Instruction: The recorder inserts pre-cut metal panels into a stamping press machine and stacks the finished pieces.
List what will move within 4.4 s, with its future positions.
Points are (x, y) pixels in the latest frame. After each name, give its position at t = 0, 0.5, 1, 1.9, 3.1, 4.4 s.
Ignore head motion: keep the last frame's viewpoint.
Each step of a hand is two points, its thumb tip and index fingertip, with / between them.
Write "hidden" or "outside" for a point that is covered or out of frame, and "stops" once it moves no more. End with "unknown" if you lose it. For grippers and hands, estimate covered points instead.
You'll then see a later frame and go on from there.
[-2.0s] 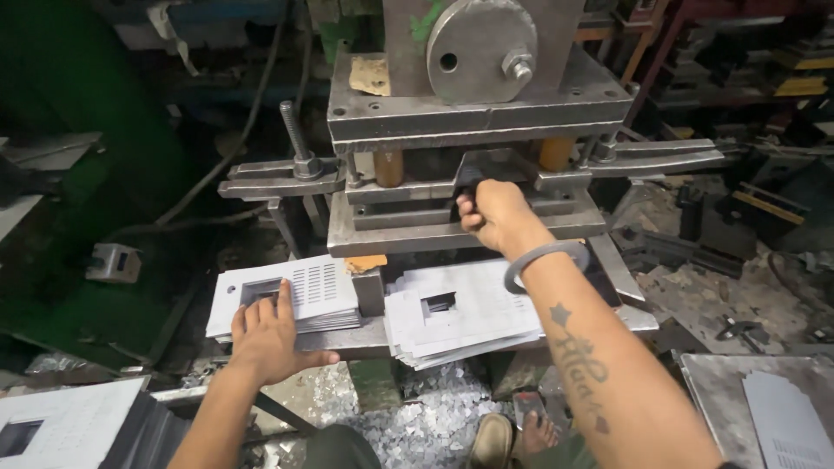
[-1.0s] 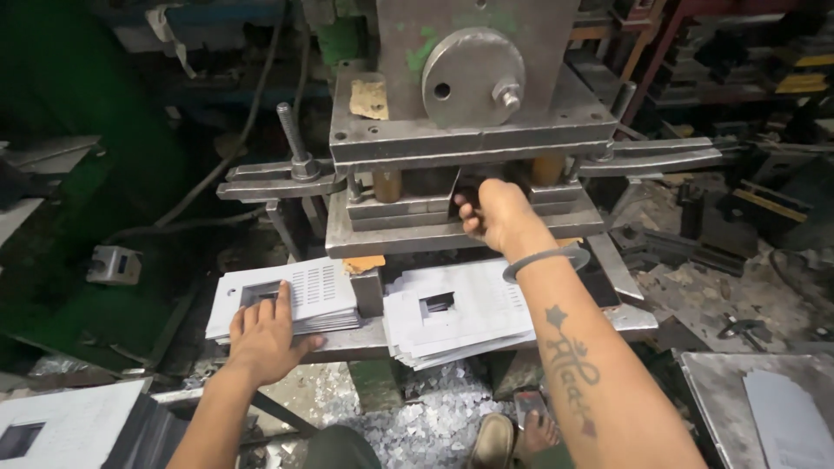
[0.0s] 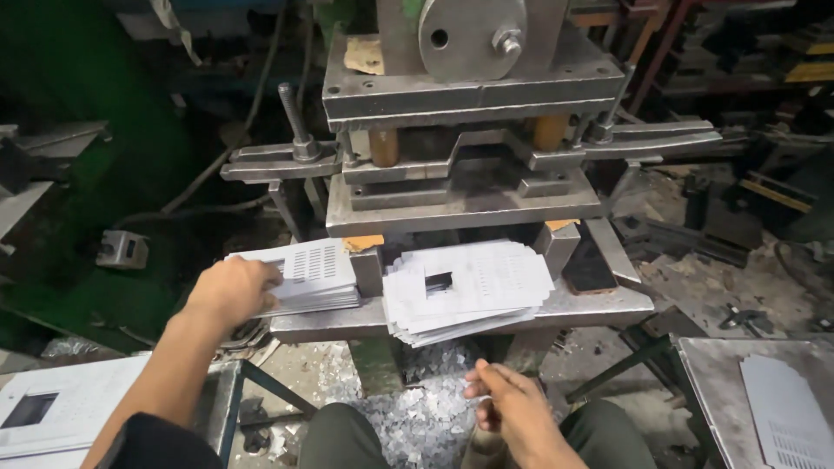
slotted metal panel: (289, 271) (275, 355) (466, 222) (458, 202) (477, 156) (469, 282)
left hand: (275, 308)/(276, 285) (273, 401)/(275, 353) (331, 271)/(305, 236) (338, 335)/(279, 264) (339, 335)/(280, 264) (267, 310)/(275, 290)
right hand: (486, 367)/(473, 382) (442, 393)/(427, 403) (504, 235)/(495, 227) (484, 214)/(483, 221) (469, 178)/(463, 179) (505, 314)/(491, 332)

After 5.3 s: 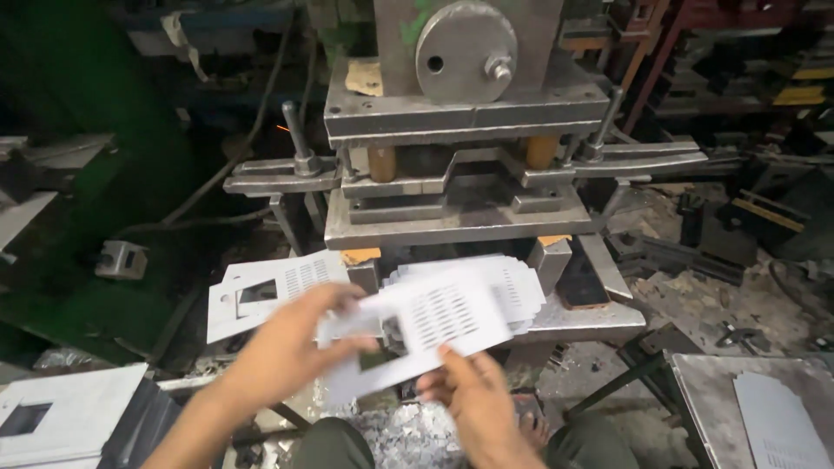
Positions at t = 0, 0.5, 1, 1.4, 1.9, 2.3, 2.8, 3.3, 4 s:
slotted metal panel: (412, 331) (481, 170) (478, 169) (477, 168) (473, 172) (476, 174) (466, 288) (459, 288) (459, 288)
slotted metal panel: (279, 290) (279, 290) (279, 290) (279, 290) (279, 290) (279, 290) (286, 279) (282, 342) (448, 219)
left hand: (358, 344)/(352, 300) (321, 333)/(269, 274) (322, 342)/(268, 277) (321, 343)/(269, 277) (318, 336)/(271, 276) (317, 321)/(271, 274) (281, 313)/(278, 290) (275, 378)/(275, 363) (326, 344)/(282, 275)
right hand: (445, 350)/(434, 349) (483, 197)/(470, 207) (478, 186)/(467, 184) (477, 192)/(468, 189) (478, 189)/(466, 187) (480, 185)/(469, 181) (506, 318)/(492, 331) (447, 397)/(435, 407) (477, 226)/(466, 227)

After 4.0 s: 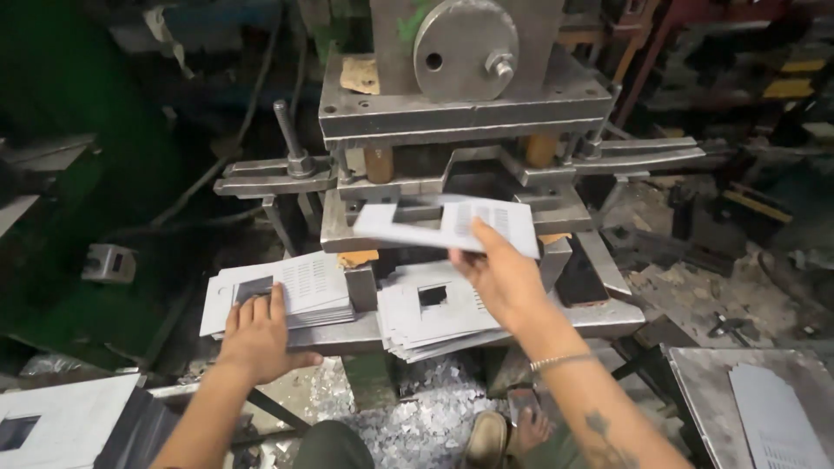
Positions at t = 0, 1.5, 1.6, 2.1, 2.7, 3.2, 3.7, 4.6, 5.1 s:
slotted metal panel: (446, 225) (458, 200) (466, 196) (469, 168) (469, 171) (463, 177) (458, 214) (455, 291) (455, 291)
slotted metal panel: (276, 288) (276, 288) (276, 288) (276, 288) (276, 288) (276, 288) (276, 288) (264, 301) (359, 396)
left hand: (322, 357)/(273, 286) (324, 366)/(267, 284) (325, 366)/(269, 283) (326, 364)/(267, 284) (322, 363)/(266, 283) (320, 355)/(266, 283) (319, 357)/(265, 285) (258, 329)/(249, 307) (326, 445)/(338, 427)
right hand: (476, 232)/(465, 233) (471, 215)/(468, 223) (473, 207)/(472, 214) (459, 194)/(455, 194) (469, 196)/(465, 194) (470, 195)/(459, 192) (490, 228)/(483, 231) (485, 407)/(477, 421) (385, 412)/(372, 405)

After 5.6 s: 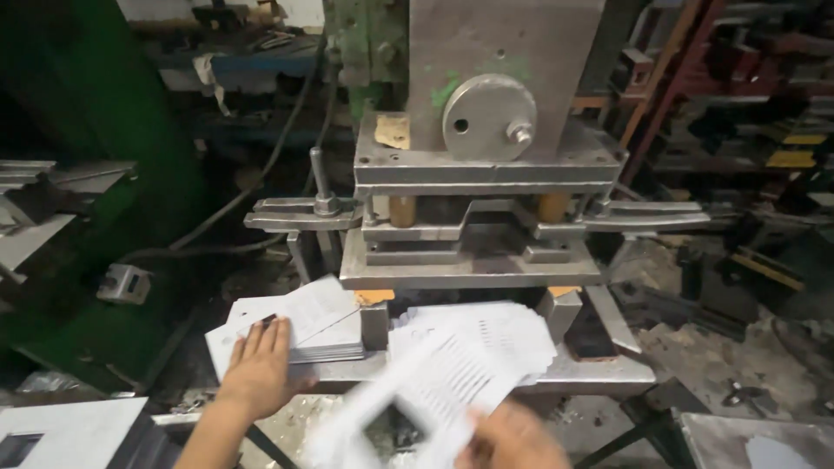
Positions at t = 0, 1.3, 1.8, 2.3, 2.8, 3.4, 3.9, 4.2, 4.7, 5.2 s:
slotted metal panel: (425, 401) (500, 217) (492, 209) (494, 220) (481, 254) (482, 334) stops
slotted metal panel: (285, 323) (285, 323) (285, 323) (285, 323) (285, 323) (303, 322) (299, 411) (411, 426) (496, 239) (500, 213)
left hand: (314, 381)/(280, 319) (341, 386)/(293, 305) (340, 379)/(292, 307) (338, 371)/(293, 305) (329, 367)/(288, 311) (275, 354)/(274, 334) (289, 458)/(286, 431) outside/(370, 455) (343, 391)/(313, 317) (345, 398)/(315, 316)
right hand: (497, 385)/(483, 380) (499, 239)/(489, 233) (493, 232)/(483, 231) (498, 237)/(484, 231) (511, 269)/(504, 275) (501, 418)/(492, 437) outside (425, 452)/(428, 423) (522, 263)/(510, 264) (498, 230)/(484, 230)

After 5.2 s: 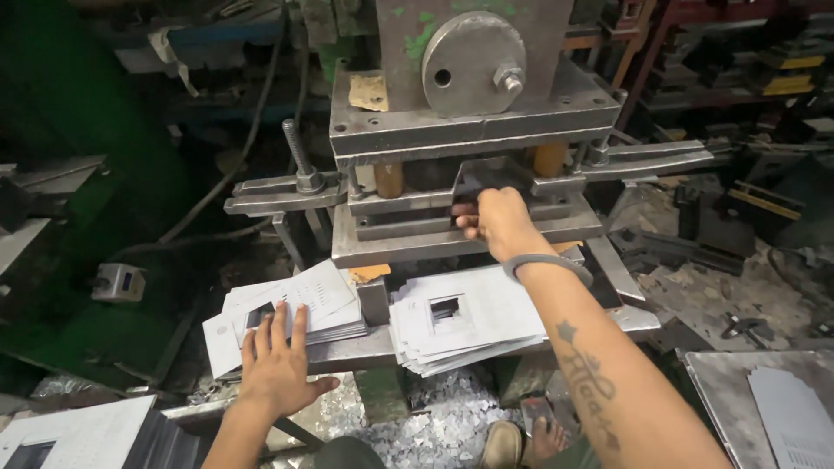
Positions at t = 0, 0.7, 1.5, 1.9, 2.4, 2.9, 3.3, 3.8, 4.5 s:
slotted metal panel: (480, 182) (477, 181) (475, 187) (479, 251) (470, 312) stops
slotted metal panel: (281, 311) (281, 311) (281, 311) (281, 311) (289, 360) (484, 267) (473, 209) (478, 186) (478, 185)
left hand: (336, 385)/(297, 305) (333, 390)/(294, 304) (327, 390)/(295, 308) (306, 379)/(290, 309) (286, 387)/(313, 352) (333, 396)/(277, 302) (336, 398)/(271, 312) stops
right hand: (480, 200)/(466, 202) (476, 205)/(467, 205) (480, 204)/(465, 200) (514, 272)/(509, 284) (442, 383)/(428, 383) (522, 286)/(510, 279) (506, 242)/(494, 249) (481, 215)/(468, 221) (481, 212)/(475, 206)

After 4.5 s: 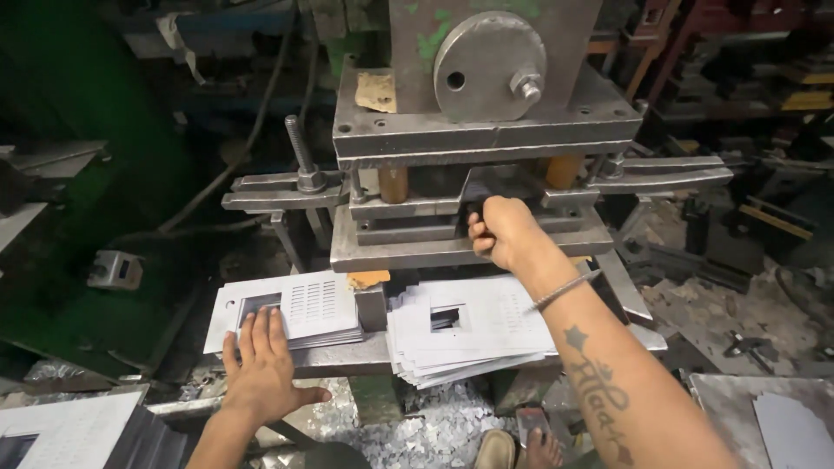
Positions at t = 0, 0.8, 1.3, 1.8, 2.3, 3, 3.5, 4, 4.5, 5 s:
slotted metal panel: (485, 188) (481, 192) (490, 286) (474, 316) stops
slotted metal panel: (284, 307) (284, 307) (283, 320) (344, 405) (482, 258) (468, 199) (470, 217) (485, 186) (484, 185) (483, 193)
left hand: (330, 400)/(268, 310) (333, 387)/(266, 312) (279, 372)/(266, 328) outside/(326, 438) (343, 352)/(295, 293) (348, 388)/(285, 304) stops
right hand: (487, 215)/(481, 209) (486, 212)/(474, 205) (525, 320)/(514, 325) (453, 437)/(436, 430) (516, 261)/(508, 259) (480, 207)/(467, 217) (490, 221)/(488, 225) (485, 210)/(476, 203) stops

